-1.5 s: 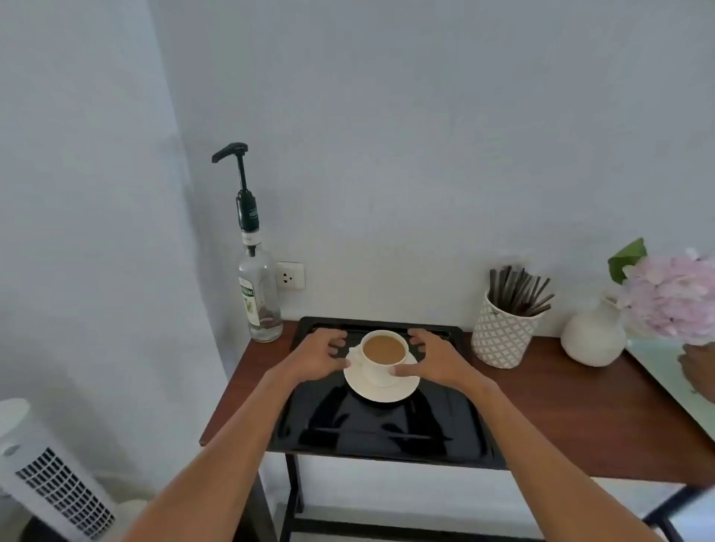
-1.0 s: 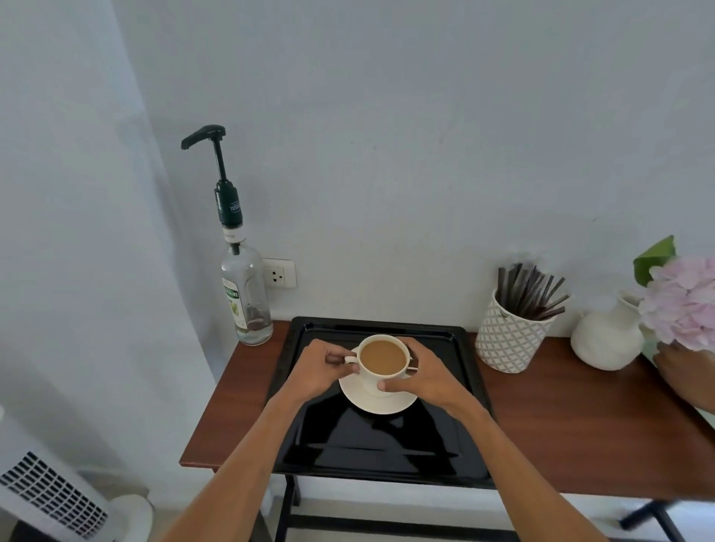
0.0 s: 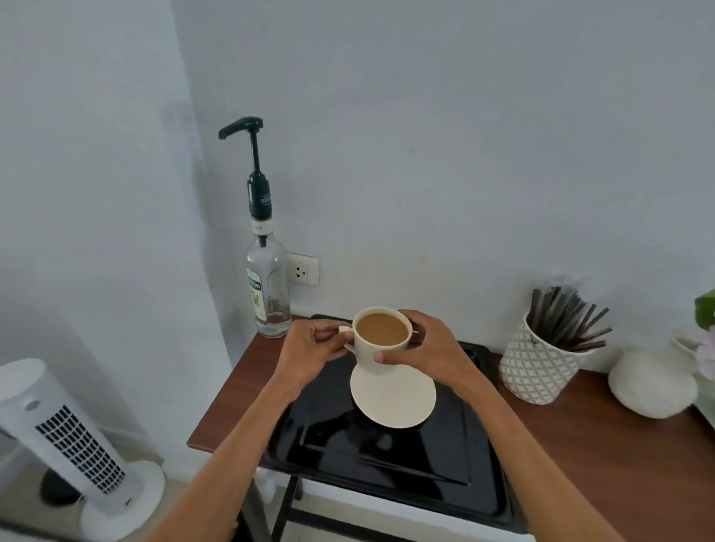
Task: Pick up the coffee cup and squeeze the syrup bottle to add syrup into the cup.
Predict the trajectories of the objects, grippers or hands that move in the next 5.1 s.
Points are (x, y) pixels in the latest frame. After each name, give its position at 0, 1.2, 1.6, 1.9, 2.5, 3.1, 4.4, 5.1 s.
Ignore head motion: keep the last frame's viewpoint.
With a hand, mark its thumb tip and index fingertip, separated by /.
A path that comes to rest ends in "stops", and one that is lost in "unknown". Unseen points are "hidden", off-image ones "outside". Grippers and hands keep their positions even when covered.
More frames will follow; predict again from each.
white coffee cup: (381, 339) (228, 250) (206, 219) (203, 194) (202, 169) (206, 168) (211, 179) (206, 176)
dark green syrup pump head: (242, 125) (242, 125) (248, 126) (250, 136) (254, 140) (253, 143) (251, 148) (248, 142)
left hand: (351, 335)/(356, 327) (188, 243)/(196, 235) (166, 214)/(176, 209) (163, 185)/(171, 183) (162, 158)/(170, 154) (166, 158)/(175, 153) (171, 171)/(179, 165) (169, 166)/(175, 159)
right hand: (373, 358)/(384, 319) (263, 257)/(262, 224) (233, 83)/(248, 116) (220, 82)/(228, 138) (238, 113)/(237, 153) (237, 107)/(236, 151) (235, 104)/(236, 160) (232, 100)/(236, 155)

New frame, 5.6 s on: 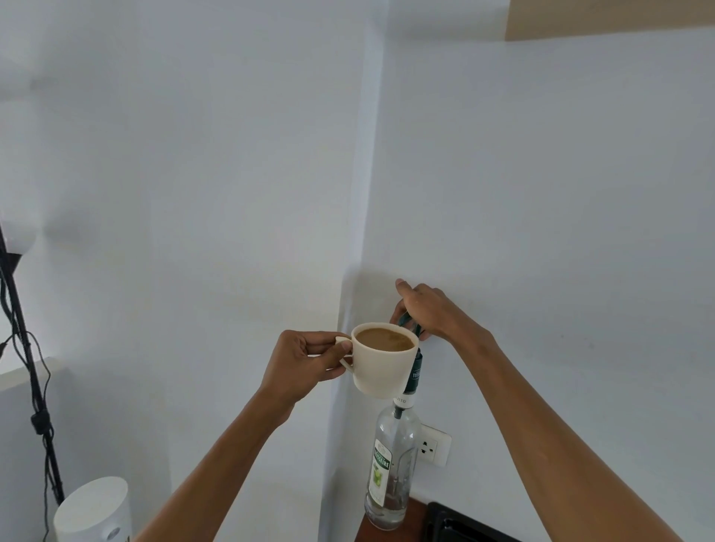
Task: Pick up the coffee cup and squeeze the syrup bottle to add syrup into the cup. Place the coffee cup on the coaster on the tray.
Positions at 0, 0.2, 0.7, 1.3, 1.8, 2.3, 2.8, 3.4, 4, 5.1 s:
white coffee cup: (383, 358) (383, 357) (384, 360) (379, 359) (381, 362) (377, 371) (417, 410) (528, 528) outside outside
left hand: (348, 344)/(355, 340) (347, 343)/(353, 338) (348, 345)/(357, 340) (345, 344)/(352, 339) (347, 347)/(355, 341) (345, 357)/(352, 351) (379, 394)/(389, 388) (477, 501)/(488, 494) outside outside
right hand: (399, 282)/(391, 326) (400, 282)/(394, 325) (400, 284)/(394, 325) (397, 287)/(395, 328) (397, 289)/(392, 333) (413, 264)/(391, 304) (499, 335)/(459, 347) outside/(546, 506) outside outside

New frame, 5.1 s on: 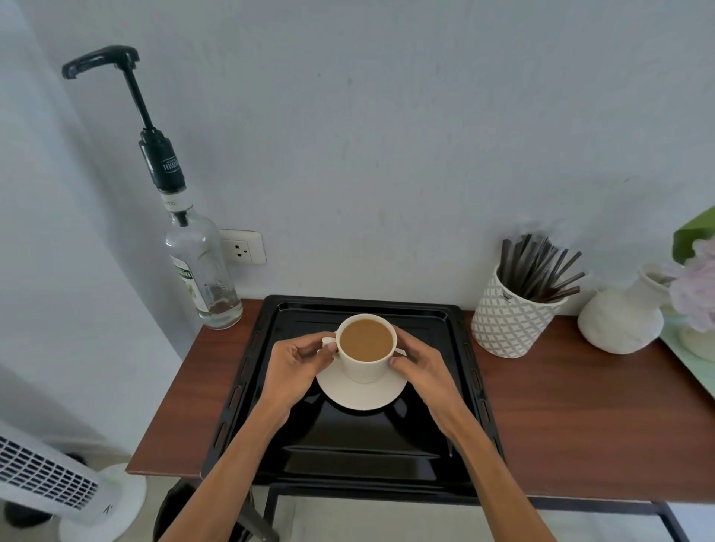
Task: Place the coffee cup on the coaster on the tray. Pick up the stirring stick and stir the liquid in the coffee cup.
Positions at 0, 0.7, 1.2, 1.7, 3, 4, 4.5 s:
dark stirring stick: hidden hidden hidden (566, 230) (388, 313) (392, 315) (385, 302)
right hand: (391, 360)/(381, 326) (527, 297)/(536, 273) (552, 297)/(543, 296) (565, 234)/(562, 234) (383, 295)/(385, 312) (387, 288)/(393, 317) (378, 276)/(386, 303)

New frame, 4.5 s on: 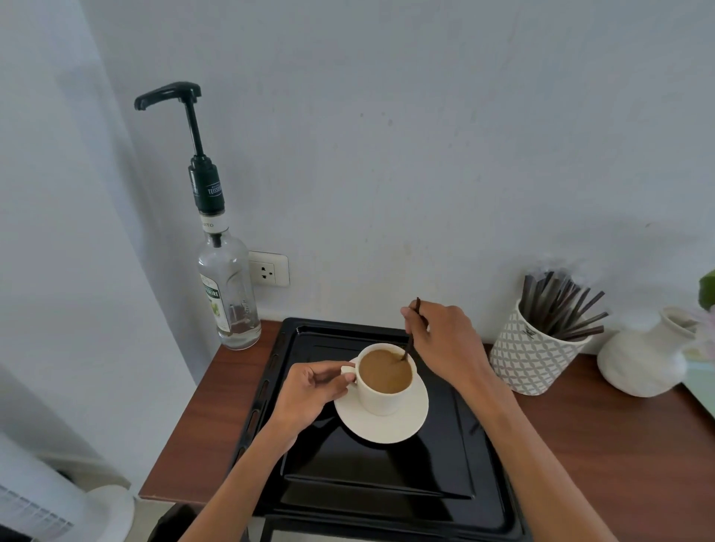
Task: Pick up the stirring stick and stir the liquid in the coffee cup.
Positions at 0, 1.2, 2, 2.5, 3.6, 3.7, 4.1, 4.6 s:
dark stirring stick: (411, 332) (407, 349) (418, 334) (419, 336) (417, 353) (401, 349) (408, 354) (408, 354)
right hand: (405, 305)/(412, 333) (405, 321)/(409, 350) (419, 309)/(422, 336) (420, 312)/(423, 338) (417, 326)/(416, 357) (403, 327)/(396, 352) (410, 330)/(405, 357) (412, 337)/(403, 360)

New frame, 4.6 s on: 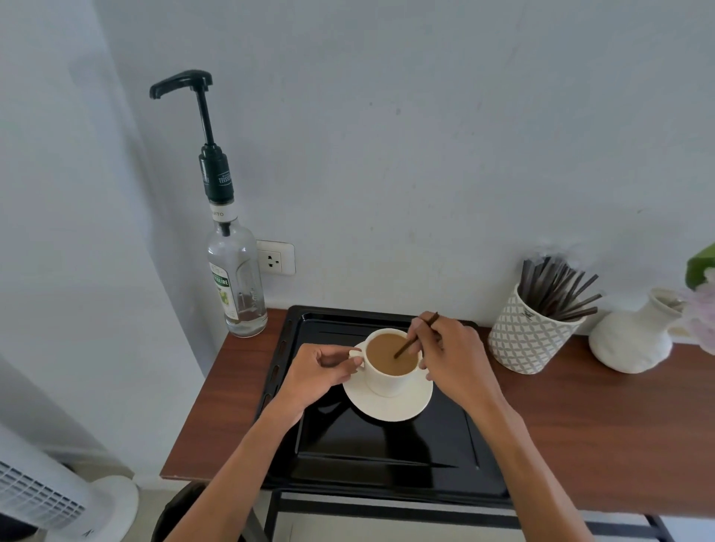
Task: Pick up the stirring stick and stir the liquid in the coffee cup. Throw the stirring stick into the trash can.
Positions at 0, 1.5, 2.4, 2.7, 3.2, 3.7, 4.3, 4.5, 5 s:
dark stirring stick: (416, 336) (287, 387) (179, 458) (198, 485) (213, 511) hidden hidden hidden hidden
left hand: (360, 361)/(362, 351) (88, 434)/(82, 395) (143, 418)/(125, 366) (164, 414)/(134, 367) (164, 420)/(129, 373) (163, 417)/(139, 372) (91, 496)/(97, 446) (16, 518)/(34, 455) outside
right hand: (419, 320)/(411, 342) (307, 381)/(280, 382) (192, 452)/(185, 455) (211, 478)/(203, 481) (214, 504)/(211, 512) (209, 504)/(216, 503) (151, 482)/(178, 472) (101, 472)/(147, 450) (19, 438)/(105, 393)

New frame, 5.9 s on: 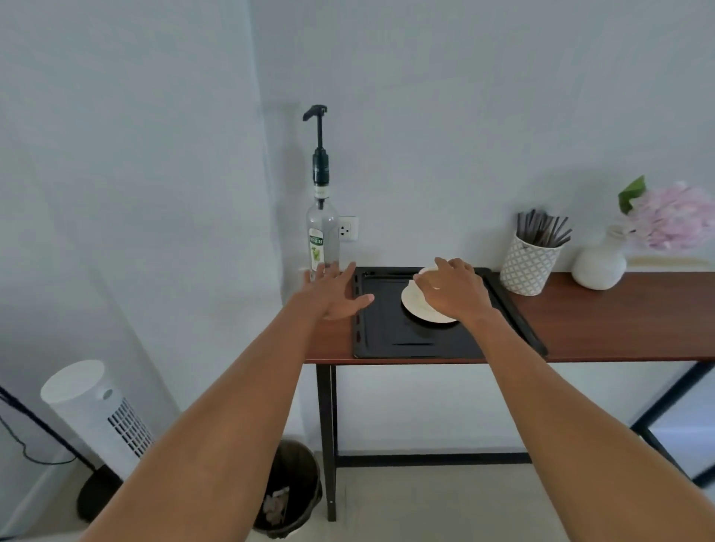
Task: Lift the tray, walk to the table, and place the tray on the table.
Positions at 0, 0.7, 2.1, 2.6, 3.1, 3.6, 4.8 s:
white coffee cup: (437, 287) (437, 287) (434, 290) (436, 294) (417, 314) (359, 353) outside
round white coaster: (425, 302) (425, 302) (431, 312) (432, 317) (414, 337) (359, 375) outside
black rectangular tray: (436, 314) (436, 314) (428, 326) (429, 331) (411, 351) (359, 388) outside
left hand: (371, 296)/(353, 260) (406, 284)/(385, 264) (365, 300)/(355, 285) (364, 309)/(352, 294) (342, 347)/(324, 329) (275, 426)/(247, 409) unknown
right hand: (419, 276)/(438, 264) (495, 270)/(499, 269) (502, 303)/(505, 287) (508, 303)/(508, 286) (489, 310)/(483, 292) (431, 322)/(421, 304) outside

